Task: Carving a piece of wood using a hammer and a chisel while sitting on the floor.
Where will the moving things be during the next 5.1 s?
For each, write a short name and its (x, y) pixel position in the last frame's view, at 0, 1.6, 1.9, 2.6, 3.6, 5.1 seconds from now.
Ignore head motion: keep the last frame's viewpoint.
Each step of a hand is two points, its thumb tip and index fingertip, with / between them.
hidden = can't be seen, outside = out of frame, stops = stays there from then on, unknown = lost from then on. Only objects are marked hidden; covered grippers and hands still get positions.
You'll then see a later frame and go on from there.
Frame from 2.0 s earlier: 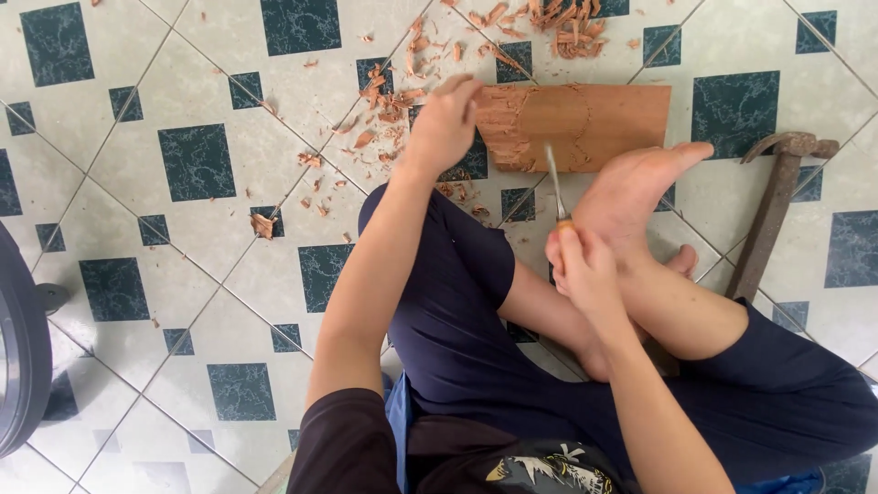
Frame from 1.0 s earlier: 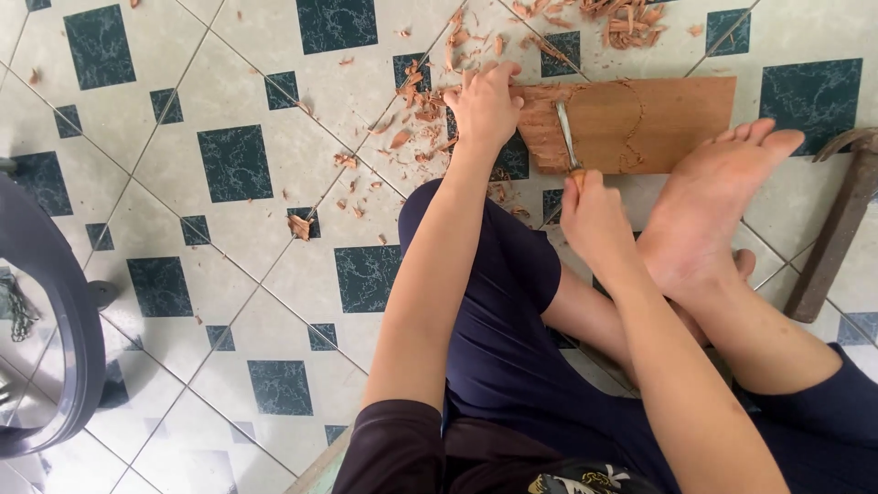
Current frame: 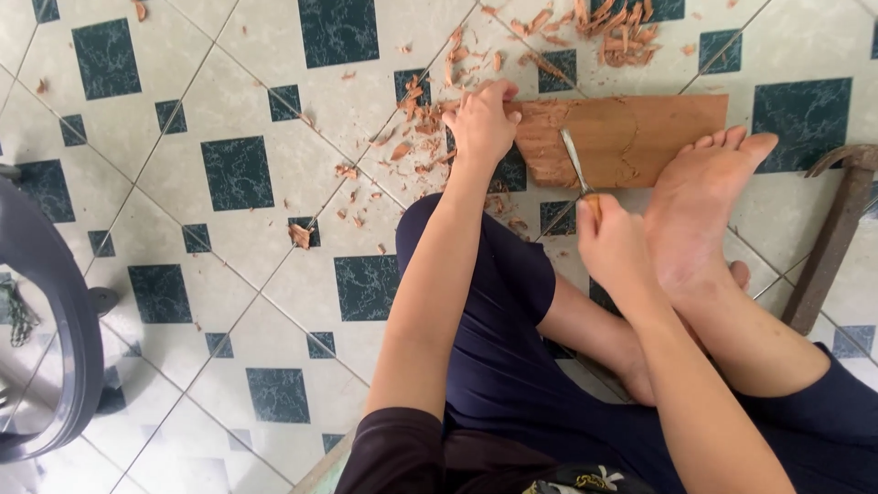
chisel with wooden handle: (587, 191) (590, 198) (592, 196) (570, 208) (615, 209) (617, 152)
right hand: (766, 145)/(727, 115) (701, 172)/(688, 173) (624, 202)/(630, 197) (568, 223)/(566, 229) (627, 217)/(682, 201) (620, 172)/(656, 180)

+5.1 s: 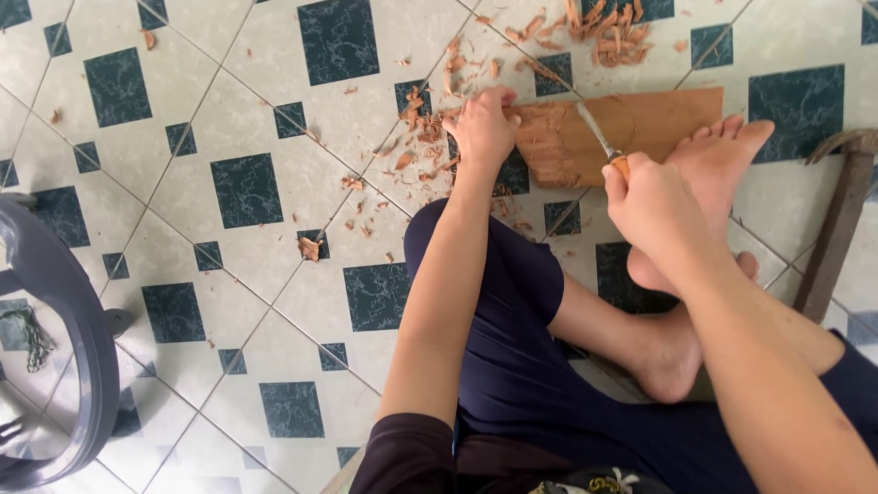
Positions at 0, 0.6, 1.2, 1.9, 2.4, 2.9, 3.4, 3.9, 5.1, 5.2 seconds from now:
wooden board: (616, 139) (622, 146) (625, 144) (621, 141) (618, 142) (619, 143) (619, 144) (622, 144) (623, 147) (636, 143)
chisel with wooden handle: (612, 154) (602, 171) (597, 230) (611, 232) (596, 248) (597, 250) (600, 258) (592, 244) (642, 310) (640, 312)
left hand: (514, 125)/(512, 107) (516, 128)/(515, 107) (519, 126)/(518, 107) (518, 126)/(517, 106) (516, 126)/(515, 106) (517, 127)/(517, 108) (522, 129)/(518, 111) (527, 133)/(524, 107) (543, 188)/(575, 110) (536, 153)/(589, 105)
right hand: (616, 173)/(651, 180) (613, 185)/(646, 188) (643, 220)/(648, 214) (603, 255)/(610, 258) (594, 266)/(600, 272) (594, 267)/(602, 273) (593, 276)/(611, 282) (583, 260)/(603, 273) (633, 329)/(624, 337) (630, 332)/(624, 336)

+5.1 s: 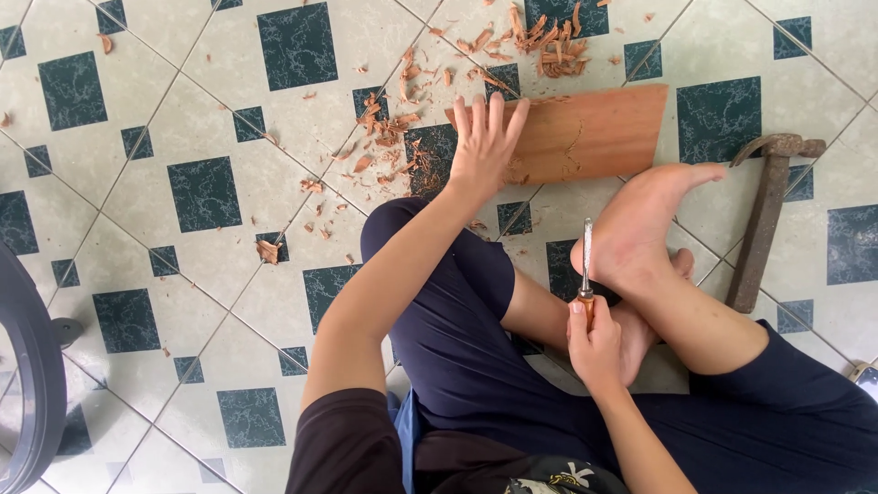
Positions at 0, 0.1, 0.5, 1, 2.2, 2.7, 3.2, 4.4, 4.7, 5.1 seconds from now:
wooden board: (565, 134) (576, 130) (577, 145) (585, 144) (562, 128) (555, 113) (571, 130) (572, 145) stops
chisel with wooden handle: (586, 287) (585, 288) (585, 289) (671, 270) outside outside (831, 365) (598, 193) stops
left hand: (494, 176)/(520, 99) (486, 141)/(531, 93) (509, 145)/(526, 115) (510, 160)/(506, 138) (527, 119)/(498, 121) (496, 114)/(472, 129) (498, 130)/(490, 123) (532, 160)/(497, 132) (458, 216)/(428, 169) (404, 252)/(377, 186)
right hand: (578, 305)/(571, 314) (576, 308)/(571, 313) (577, 307)/(571, 311) (619, 310)/(625, 289) (636, 159)/(683, 141) (701, 134)/(664, 145) (735, 384)/(718, 367) (609, 206)/(584, 225) stops

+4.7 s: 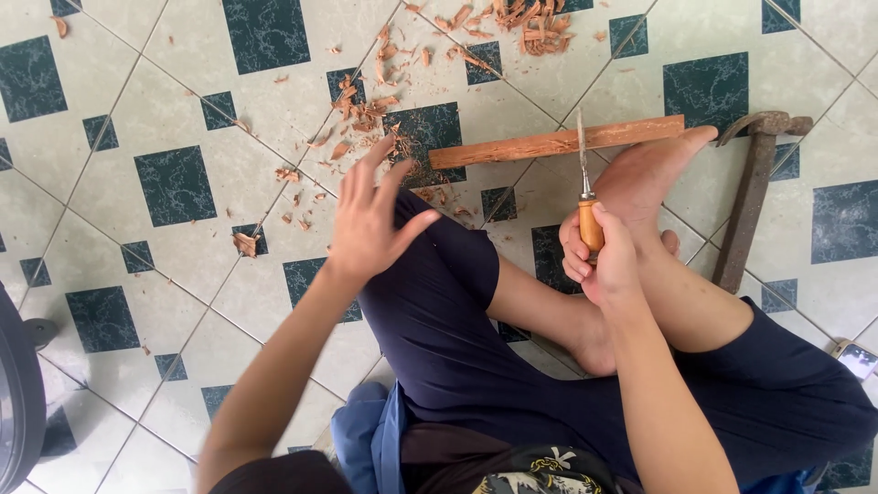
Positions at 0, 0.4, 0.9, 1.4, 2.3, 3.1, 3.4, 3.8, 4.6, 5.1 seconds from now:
wooden board: (557, 143) (557, 143) (557, 143) (557, 143) (559, 139) (558, 147) (558, 145) (558, 145) (561, 145) (560, 165)
chisel with wooden handle: (587, 192) (585, 193) (597, 192) (587, 187) (595, 187) (601, 181) (601, 177) (648, 172) (605, 186) (737, 195)
left hand: (443, 213)/(412, 165) (390, 249)/(360, 181) (360, 211)/(363, 190) (523, 160)/(518, 108) (524, 149)/(526, 133) (525, 157)/(525, 136) (528, 156)/(526, 136) (529, 157)/(527, 137) (529, 159)/(528, 138) (523, 194)/(523, 179)
right hand: (602, 204)/(577, 222) (595, 206)/(577, 218) (586, 210)/(594, 216) (575, 213)/(590, 220) (588, 205)/(588, 226) (600, 202)/(609, 218) (601, 198)/(615, 220) (638, 203)/(650, 224) (613, 215)/(623, 225) (719, 219)/(702, 226)

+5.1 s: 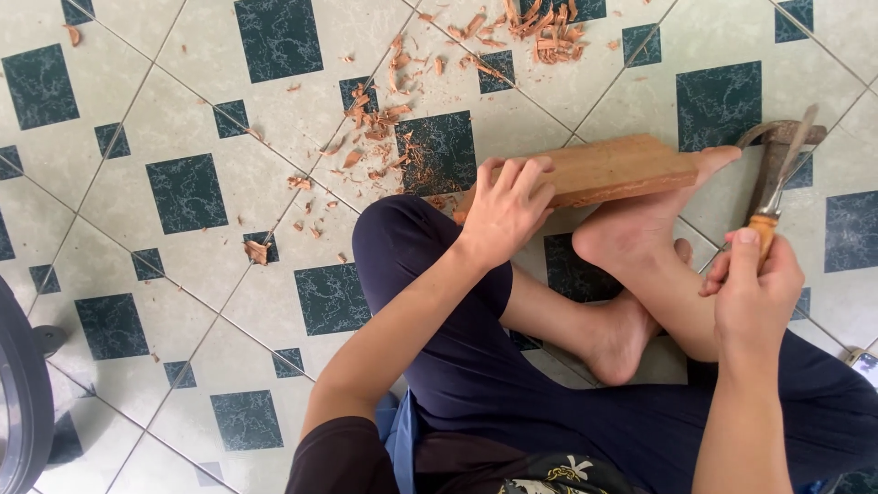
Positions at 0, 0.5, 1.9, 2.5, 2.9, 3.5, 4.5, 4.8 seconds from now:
wooden board: (582, 174) (581, 179) (577, 182) (577, 182) (577, 182) (577, 182) (578, 184) (560, 144)
chisel with wooden handle: (771, 207) (763, 258) (739, 252) stops
left hand: (544, 204)/(544, 189) (538, 240)/(539, 153) (373, 218)/(371, 192) (402, 383)/(435, 316) (380, 338)/(438, 294) (386, 352)/(434, 293) (499, 245)/(495, 181) (493, 182)/(490, 152)
right hand: (750, 232)/(732, 238) (740, 272)/(724, 273) (713, 268)/(711, 274) (713, 271)/(710, 275) (711, 274)/(711, 271) stops

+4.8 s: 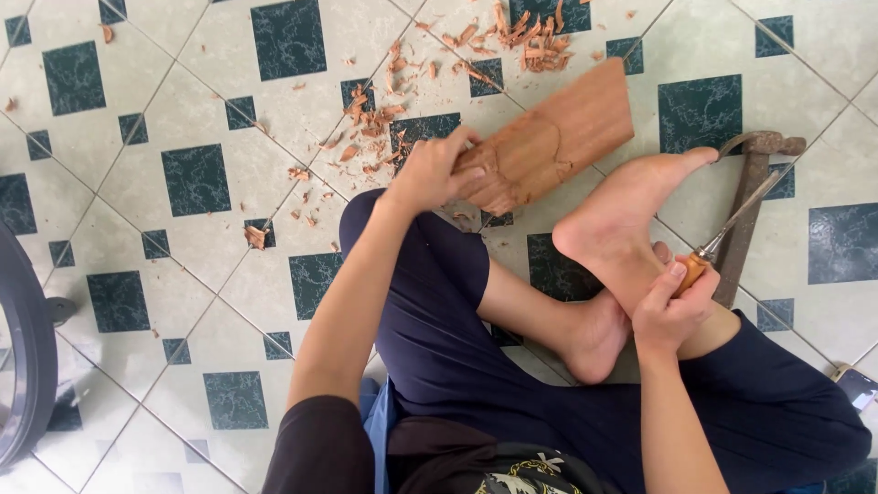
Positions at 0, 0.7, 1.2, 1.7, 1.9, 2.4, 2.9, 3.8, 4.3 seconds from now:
wooden board: (540, 140) (551, 141) (549, 142) (551, 146) (556, 147) stops
chisel with wooden handle: (707, 251) (715, 259) (710, 255) (703, 246) (635, 226) (599, 176) (598, 173) (607, 197) (610, 204)
left hand: (476, 173)/(474, 144) (486, 137)/(481, 97) (510, 189)/(523, 103) (515, 200)/(522, 100) (521, 193)/(518, 99) (524, 188)/(519, 101) stops
right hand: (679, 268)/(685, 261) (689, 273)/(687, 267) (687, 268)/(683, 264) (682, 267)/(677, 260) (634, 247)/(629, 243) (608, 190)/(609, 206) (605, 184)/(614, 194) (619, 211)/(631, 232) (623, 217)/(637, 239)

